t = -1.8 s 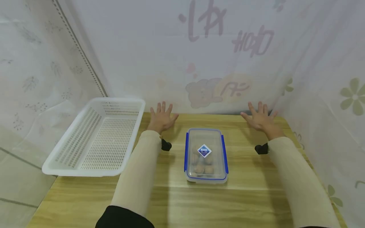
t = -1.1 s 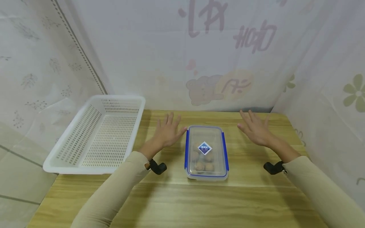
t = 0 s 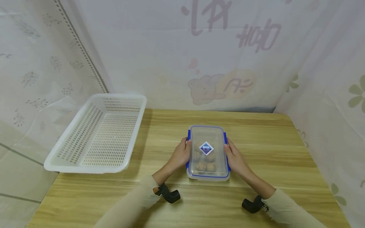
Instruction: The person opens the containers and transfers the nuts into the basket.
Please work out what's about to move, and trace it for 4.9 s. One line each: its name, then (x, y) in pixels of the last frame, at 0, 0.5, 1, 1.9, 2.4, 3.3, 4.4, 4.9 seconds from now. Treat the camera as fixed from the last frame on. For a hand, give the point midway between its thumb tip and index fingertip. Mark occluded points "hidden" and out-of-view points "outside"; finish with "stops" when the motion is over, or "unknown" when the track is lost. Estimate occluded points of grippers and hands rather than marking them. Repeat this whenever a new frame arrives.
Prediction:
right hand: (223, 141) (223, 141) (224, 141) (226, 144) (218, 143) (218, 144) (219, 148) (218, 148)

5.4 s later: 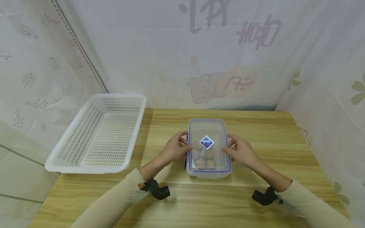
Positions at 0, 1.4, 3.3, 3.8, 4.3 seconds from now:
clear plastic lid with blue seal: (208, 145) (224, 125) (262, 153) stops
left hand: (186, 139) (199, 112) unknown
right hand: (220, 141) (241, 112) (275, 144) (274, 145) (273, 142)

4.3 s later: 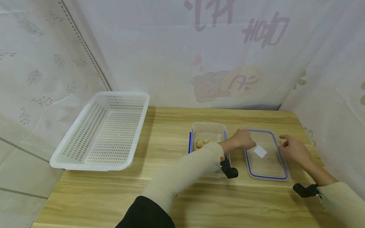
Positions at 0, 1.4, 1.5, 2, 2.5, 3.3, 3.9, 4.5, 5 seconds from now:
walnut: (210, 141) (210, 141) (210, 141) (212, 144) (213, 144) (215, 136) (210, 118) (186, 99) (158, 92)
left hand: (247, 144) (211, 135) (210, 137) (209, 142) (210, 144) (213, 136) (208, 118) (182, 99) (153, 91)
right hand: (277, 142) (229, 144) (227, 145) (223, 148) stops

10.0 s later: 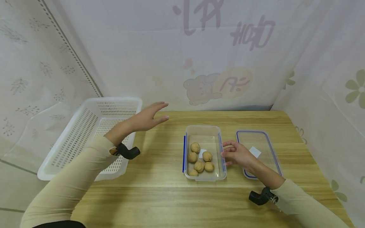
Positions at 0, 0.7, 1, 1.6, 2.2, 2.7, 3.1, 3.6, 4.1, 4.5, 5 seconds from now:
walnut: (207, 156) (207, 156) (207, 156) (207, 156) (207, 157) (207, 158) (208, 157) (211, 149) (208, 138) (198, 127) (180, 117)
left hand: (164, 111) (197, 130) (204, 139) (208, 152) (207, 159) (205, 160) (207, 158) (210, 150) (205, 139) (196, 128) (176, 119)

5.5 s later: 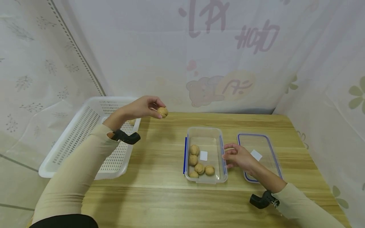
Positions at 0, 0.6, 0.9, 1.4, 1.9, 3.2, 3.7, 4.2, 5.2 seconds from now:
walnut: (163, 112) (138, 106) (130, 108) (123, 115) (125, 119) (123, 122) (123, 122) (123, 122) hidden
left hand: (158, 113) (133, 106) (125, 107) (119, 113) (120, 118) (117, 114) (110, 104) (117, 99) (152, 109)

